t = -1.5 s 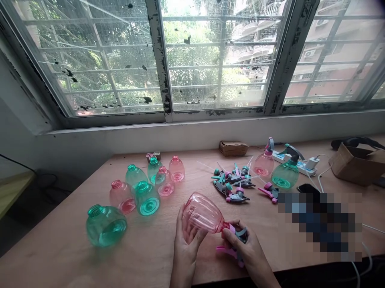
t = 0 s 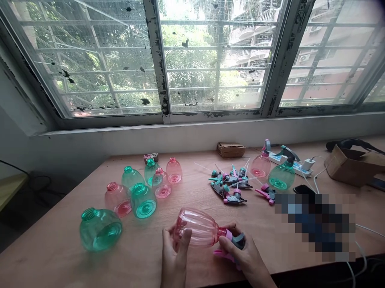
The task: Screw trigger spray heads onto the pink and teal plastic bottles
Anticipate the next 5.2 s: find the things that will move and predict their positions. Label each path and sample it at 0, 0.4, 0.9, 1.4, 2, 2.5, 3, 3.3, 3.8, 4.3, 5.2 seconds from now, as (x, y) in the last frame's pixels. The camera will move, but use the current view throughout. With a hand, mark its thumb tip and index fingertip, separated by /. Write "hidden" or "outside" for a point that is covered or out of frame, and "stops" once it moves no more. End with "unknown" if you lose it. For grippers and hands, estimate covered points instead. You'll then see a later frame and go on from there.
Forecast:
left hand: (189, 227)/(181, 220) (179, 236)/(179, 218) (184, 239)/(179, 216) (192, 241)/(182, 213) (195, 245)/(182, 214) (198, 247)/(181, 213) (199, 250)/(179, 212) (197, 248)/(180, 213) (198, 249)/(180, 213) (199, 250)/(180, 213) (197, 245)/(180, 212)

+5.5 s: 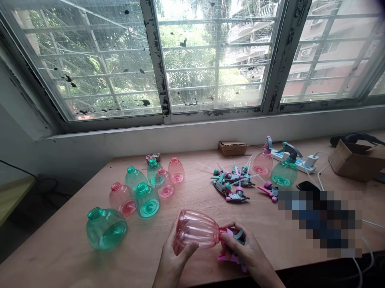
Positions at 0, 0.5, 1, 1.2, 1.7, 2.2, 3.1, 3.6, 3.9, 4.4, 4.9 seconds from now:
left hand: (195, 239)/(184, 212) (197, 242)/(184, 213) (196, 237)/(186, 215) (199, 244)/(182, 212) (202, 239)/(185, 211) (201, 233)/(185, 211) (196, 238)/(184, 215) (193, 242)/(183, 214) (197, 249)/(183, 215) (197, 238)/(185, 213) (199, 242)/(183, 212)

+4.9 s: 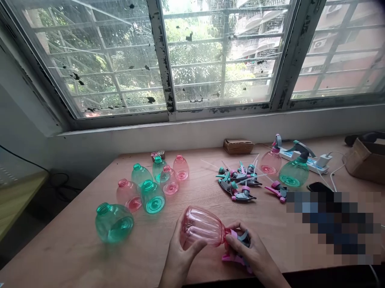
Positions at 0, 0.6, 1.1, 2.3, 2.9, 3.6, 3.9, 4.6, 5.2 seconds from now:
pink plastic bottle: (204, 226) (205, 226) (206, 225) (207, 219) (209, 220) (208, 224) (211, 237) (205, 264) (196, 266)
pink and grey trigger spray head: (240, 243) (241, 244) (241, 246) (243, 243) (244, 243) (243, 244) (249, 252) (249, 280) (242, 287)
left hand: (204, 240)/(188, 209) (205, 242)/(189, 209) (204, 239)/(188, 209) (203, 232)/(191, 212) (201, 234)/(189, 213) (194, 234)/(189, 218) (208, 259)/(190, 232) (186, 281)/(196, 233) (185, 262)/(188, 251)
right hand: (227, 234)/(228, 236) (228, 232)/(226, 233) (228, 233)/(228, 234) (229, 230)/(229, 232) (231, 229)/(232, 234) (235, 230)/(234, 233) (238, 221)/(232, 227) (242, 240)/(229, 254) (234, 245)/(217, 261)

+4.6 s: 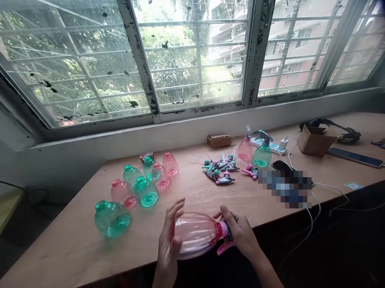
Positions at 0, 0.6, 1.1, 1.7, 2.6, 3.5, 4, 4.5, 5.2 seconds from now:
pink plastic bottle: (196, 234) (189, 238) (189, 221) (246, 152) (244, 154) stops
pink and grey trigger spray head: (227, 234) (223, 240) (224, 209) (257, 143) (252, 140) (248, 140) stops
teal plastic bottle: (146, 192) (146, 192) (146, 192) (146, 192) (146, 192) (182, 210) (209, 200) (218, 207) (222, 208)
teal and grey trigger spray head: (211, 174) (211, 174) (211, 174) (211, 174) (211, 174) (211, 174) (225, 180) (287, 183) (261, 184)
left hand: (179, 234)/(185, 209) (177, 227)/(179, 221) (172, 221)/(174, 207) (190, 211)/(190, 202) (192, 212)/(193, 203) (188, 205)/(175, 190) (213, 216)/(197, 200) (215, 229)/(201, 199) (217, 232)/(202, 198)
right hand: (220, 208)/(213, 222) (214, 211)/(204, 229) (231, 210)/(220, 214) (260, 149)/(259, 146) (250, 142)/(255, 138) (220, 181)/(215, 171) (232, 184)/(226, 177) (287, 187)/(291, 181) (258, 185)/(262, 183)

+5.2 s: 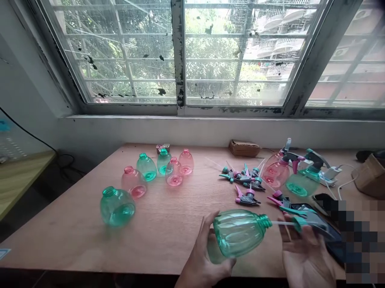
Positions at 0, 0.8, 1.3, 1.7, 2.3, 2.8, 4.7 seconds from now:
teal plastic bottle: (239, 233) (218, 217) (205, 223) (212, 217) (211, 218) (213, 213) (213, 213)
teal and grey trigger spray head: (312, 225) (253, 216) (246, 227) (253, 223) (256, 227) stops
left hand: (231, 264)/(218, 213) (216, 228)/(199, 200) (208, 226)/(185, 203) (212, 232)/(194, 201) (213, 232)/(195, 202) (208, 226)/(196, 204) unknown
right hand: (302, 223)/(307, 221) (244, 220)/(241, 208) (229, 229)/(229, 221) (236, 222)/(234, 218) (237, 226)/(238, 223) stops

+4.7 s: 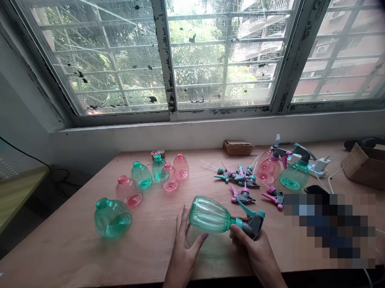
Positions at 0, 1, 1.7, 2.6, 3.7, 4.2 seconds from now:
teal plastic bottle: (210, 215) (213, 219) (207, 226) (208, 223) (212, 220) (211, 220)

